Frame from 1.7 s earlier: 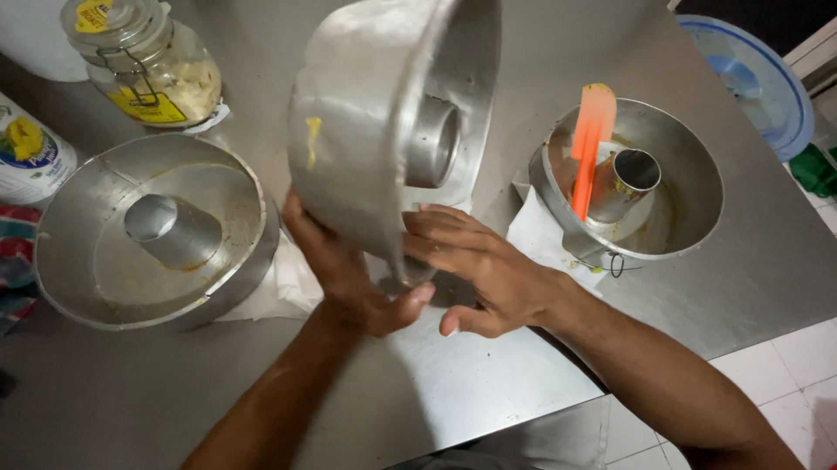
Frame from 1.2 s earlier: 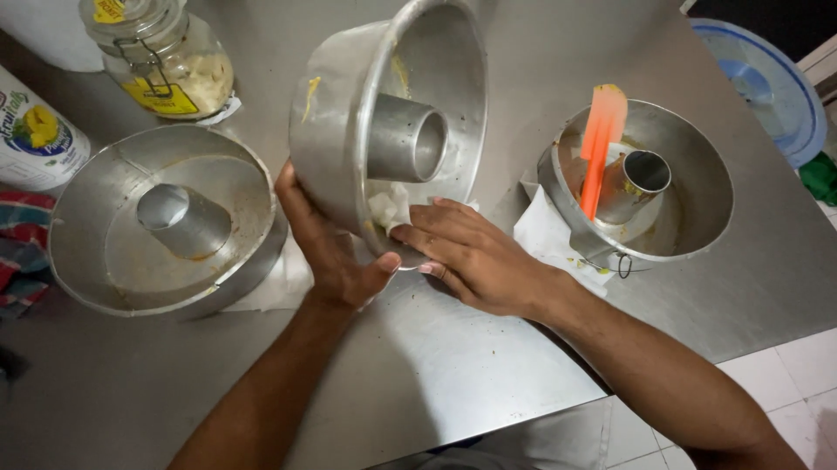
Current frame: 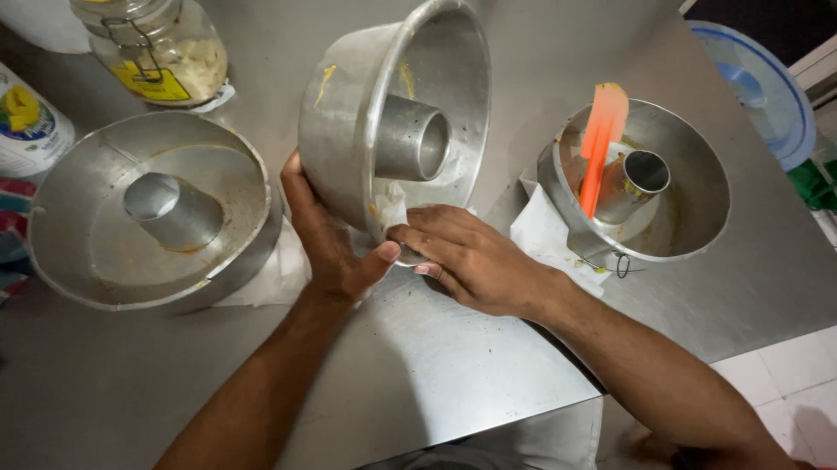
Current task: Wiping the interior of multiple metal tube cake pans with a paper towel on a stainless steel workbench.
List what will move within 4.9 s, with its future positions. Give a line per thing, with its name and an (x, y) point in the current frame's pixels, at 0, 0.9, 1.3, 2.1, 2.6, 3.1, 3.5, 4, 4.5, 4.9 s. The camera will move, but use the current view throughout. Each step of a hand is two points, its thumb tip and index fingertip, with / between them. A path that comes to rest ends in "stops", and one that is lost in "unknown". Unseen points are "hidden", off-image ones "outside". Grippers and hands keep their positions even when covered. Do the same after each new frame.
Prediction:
round-rimmed metal tube cake pan: (395, 127) (407, 140) (411, 150) stops
crumpled white paper towel: (391, 206) (398, 206) (396, 213) (402, 209) (400, 216) (405, 207) (407, 218) (408, 206) (420, 201) (422, 210)
left hand: (407, 249)/(319, 146) (406, 258)/(331, 152) (395, 257)/(336, 150) (403, 250)/(340, 154) (402, 247)/(340, 153) stops
right hand: (409, 266)/(385, 229) (404, 288)/(394, 219) (402, 305)/(392, 230) (403, 305)/(398, 225) (401, 315)/(390, 240) (407, 296)/(402, 221) (407, 326)/(387, 249) (407, 304)/(405, 220) (409, 291)/(413, 210) (400, 322)/(392, 259)

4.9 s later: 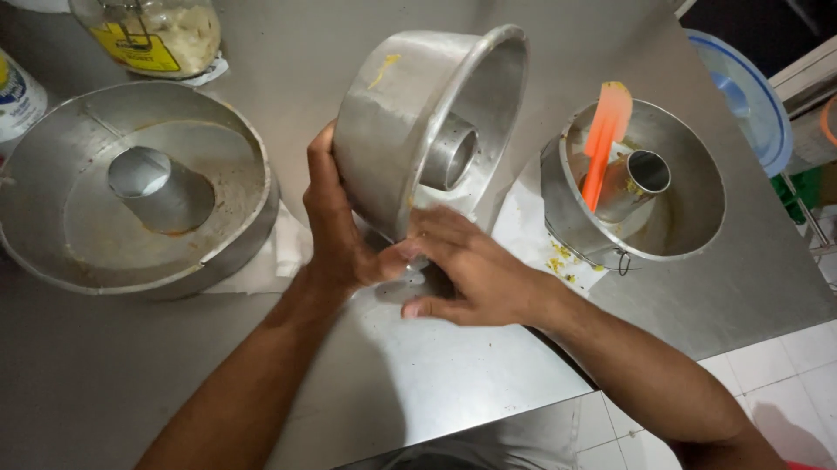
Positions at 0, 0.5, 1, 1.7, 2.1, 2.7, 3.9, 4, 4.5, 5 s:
crumpled white paper towel: (432, 200) (449, 211) (424, 196) (414, 198) (427, 202) (426, 264) (423, 259) (422, 259) (418, 266) (416, 198)
left hand: (419, 242)/(353, 128) (421, 243)/(352, 128) (422, 244)/(353, 135) (421, 244)/(353, 136) (421, 245)/(351, 141) (417, 244)/(351, 138) (419, 248)/(357, 130) (420, 245)/(359, 132) (416, 247)/(355, 128) (395, 240)/(348, 124)
right hand: (407, 314)/(397, 249) (410, 316)/(393, 257) (412, 309)/(404, 220) (410, 301)/(409, 210) (408, 306)/(400, 232) (438, 366)/(400, 226) (424, 303)/(410, 215) (436, 311)/(394, 243) (440, 329)/(386, 260) (416, 304)/(415, 204)

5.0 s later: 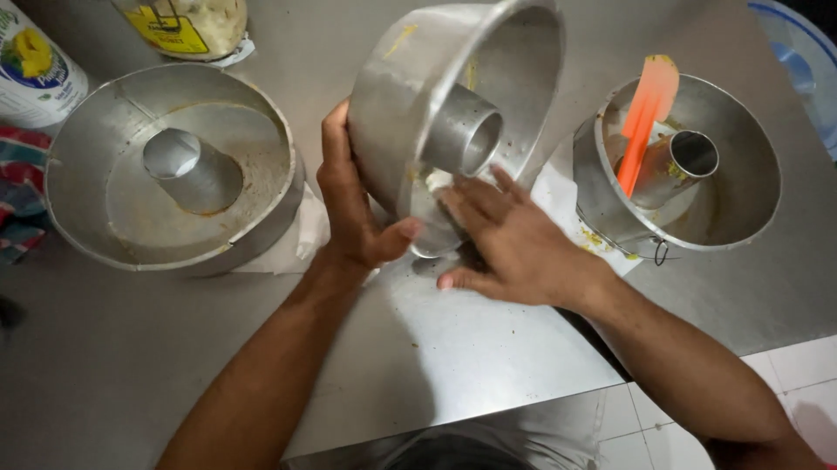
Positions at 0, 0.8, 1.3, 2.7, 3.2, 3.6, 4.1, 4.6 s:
round-rimmed metal tube cake pan: (454, 115) (459, 117) (461, 114) (514, 92) (489, 114) (440, 93) (436, 106) (437, 116)
crumpled white paper towel: (439, 181) hidden hidden (569, 190) (507, 256) (436, 167) (448, 252) (474, 192)
left hand: (418, 224)/(371, 105) (442, 224)/(376, 104) (447, 225)/(375, 108) (490, 240)/(409, 122) (497, 258)/(385, 120) (418, 222)/(313, 62) (403, 222)/(323, 66) (385, 192)/(336, 70)
right hand: (438, 289)/(438, 187) (443, 334)/(414, 243) (441, 273)/(446, 180) (490, 207)/(524, 244) (513, 280)/(464, 261) (442, 281)/(436, 175) (459, 242)/(436, 227) (524, 181)/(484, 183)

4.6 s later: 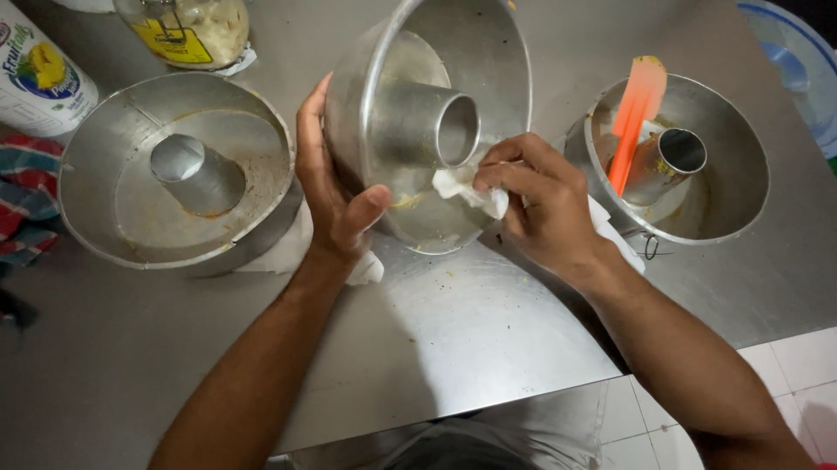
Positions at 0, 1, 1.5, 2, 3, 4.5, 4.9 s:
round-rimmed metal tube cake pan: (429, 117) (455, 131) (454, 128) (451, 123) (451, 122) (403, 108) (402, 113)
crumpled white paper towel: (468, 191) (437, 236) (434, 241) (437, 230) (448, 195) (428, 171) (420, 169)
left hand: (380, 189)/(333, 76) (427, 220)/(362, 83) (431, 222)/(360, 84) (433, 218)/(353, 78) (442, 216)/(356, 82) (414, 180)/(307, 67) (397, 184)/(304, 70)
right hand: (517, 179)/(477, 182) (444, 236)/(421, 231) (441, 244)/(432, 235) (450, 248)/(434, 222) (450, 232)/(441, 182) (441, 244)/(423, 191) (443, 252)/(418, 183)

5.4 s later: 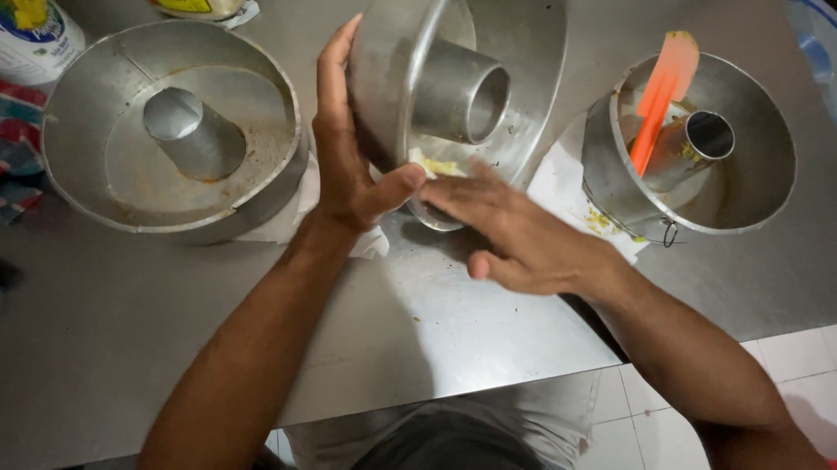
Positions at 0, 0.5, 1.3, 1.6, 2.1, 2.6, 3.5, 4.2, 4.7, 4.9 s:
round-rimmed metal tube cake pan: (456, 91) (470, 97) (452, 96) (450, 98) (472, 96) (476, 101) (495, 99) (490, 70) (524, 80) (513, 86)
crumpled white paper towel: (439, 166) (444, 159) (478, 181) (577, 130) (612, 145) (506, 168) (473, 209) (486, 219) (471, 195) (464, 185)
left hand: (415, 164)/(358, 19) (427, 178)/(378, 12) (401, 160)/(359, 9) (397, 158)/(354, 10) (428, 177)/(362, 42) (443, 184)/(377, 48) (448, 201)/(390, 48) (444, 190)/(403, 29) (541, 250)/(427, 108) (515, 239)/(418, 100)
right hand: (471, 276)/(422, 177) (448, 289)/(421, 180) (480, 189)/(478, 165) (574, 127)/(581, 104) (573, 114)/(584, 124) (484, 189)/(484, 146) (506, 224)/(453, 212) (511, 220)/(472, 204) (481, 227)/(468, 202) (472, 233)/(459, 206)

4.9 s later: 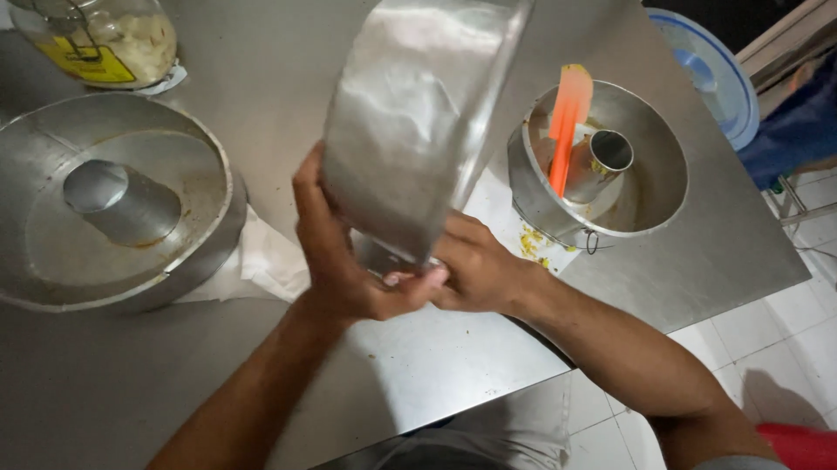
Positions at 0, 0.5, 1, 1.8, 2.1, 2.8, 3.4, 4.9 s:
round-rimmed metal tube cake pan: (418, 128) (367, 123) (388, 138) (403, 150) (405, 150) (400, 144) (399, 142) (389, 135)
crumpled white paper towel: (394, 219) (372, 195) (389, 213) hidden hidden (397, 198) (401, 236) hidden
left hand: (439, 266)/(327, 150) (345, 232)/(287, 125) (367, 234)/(306, 128) (393, 237)/(334, 142) (394, 236)/(334, 141) (380, 230)/(328, 134) (377, 227)/(330, 134) (383, 218)/(316, 127)
right hand: (406, 264)/(391, 240) (388, 284)/(371, 212) (396, 281)/(375, 212) (382, 315)/(379, 244) (383, 313)/(391, 233) (386, 321)/(365, 229) (390, 323)/(372, 213) (374, 289)/(379, 217)

